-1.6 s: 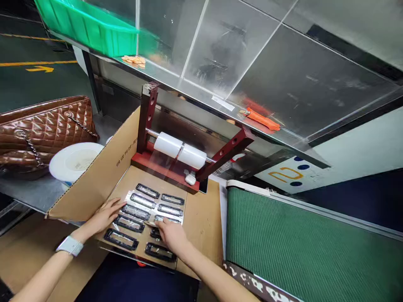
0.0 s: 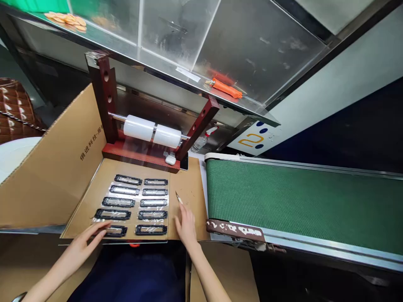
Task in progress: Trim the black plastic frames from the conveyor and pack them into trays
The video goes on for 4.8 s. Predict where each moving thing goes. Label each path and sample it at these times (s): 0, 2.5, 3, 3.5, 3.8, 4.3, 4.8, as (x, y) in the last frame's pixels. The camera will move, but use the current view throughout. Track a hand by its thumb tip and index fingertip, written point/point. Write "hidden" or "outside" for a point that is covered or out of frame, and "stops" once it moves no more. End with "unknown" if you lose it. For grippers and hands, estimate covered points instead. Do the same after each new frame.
black plastic frame: (151, 229) outside outside outside outside stops
black plastic frame: (152, 215) hidden hidden outside outside outside outside
right hand: (178, 218)/(177, 204) outside/(204, 277) outside outside outside outside outside

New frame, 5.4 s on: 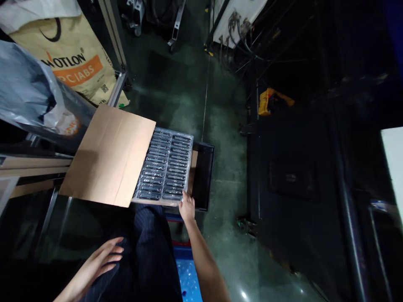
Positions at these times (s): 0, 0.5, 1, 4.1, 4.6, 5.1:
left hand: (111, 239)/(120, 238) outside unknown
right hand: (183, 202)/(183, 190) outside outside outside outside unknown

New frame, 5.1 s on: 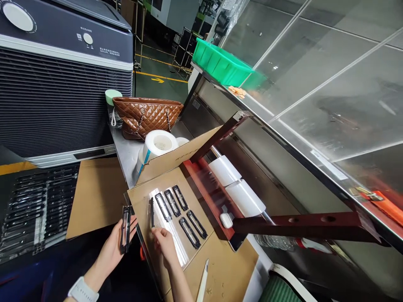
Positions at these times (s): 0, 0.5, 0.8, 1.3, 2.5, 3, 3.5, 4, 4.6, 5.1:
black plastic frame: (125, 228) (121, 231) (105, 240) (66, 256) hidden outside outside outside (8, 248) (26, 241)
black plastic frame: (152, 212) (133, 228) (118, 235) (84, 247) hidden outside (9, 245) (29, 234) stops
black plastic frame: (163, 206) (163, 206) (161, 207) (134, 222) (25, 224) stops
left hand: (125, 221)/(133, 215) (123, 223)/(132, 215) (105, 233)/(115, 221) (65, 245)/(80, 231) unknown
right hand: (152, 226)/(154, 235) (149, 231)/(154, 226) (163, 216)/(167, 216) (139, 228)/(133, 233) (31, 231)/(37, 227) (18, 234)/(24, 232) (12, 246)/(18, 248) (43, 229)/(46, 225) (20, 241)/(25, 249) (42, 237)/(49, 232)

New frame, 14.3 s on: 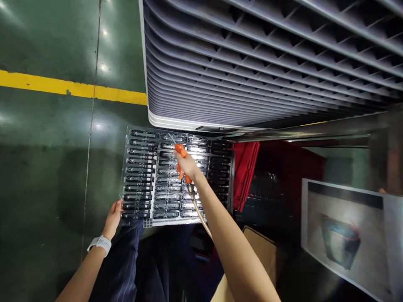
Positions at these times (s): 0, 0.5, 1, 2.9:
orange air blow gun: (181, 152) (189, 219) (210, 245) outside
left hand: (120, 201)/(120, 201) (119, 200)/(120, 200) (120, 198)/(121, 197) (188, 281)/(186, 266)
right hand: (173, 150)/(173, 156) (183, 219)/(183, 224) (206, 247)/(206, 250) outside

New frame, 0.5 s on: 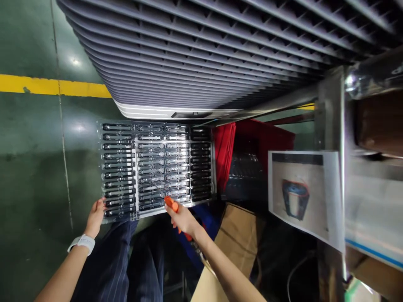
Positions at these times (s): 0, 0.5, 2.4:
orange air blow gun: (172, 205) (195, 225) outside
left hand: (102, 199)/(104, 199) (103, 196)/(104, 196) (177, 261)/(176, 248)
right hand: (166, 206)/(167, 210) (191, 227)/(191, 230) outside

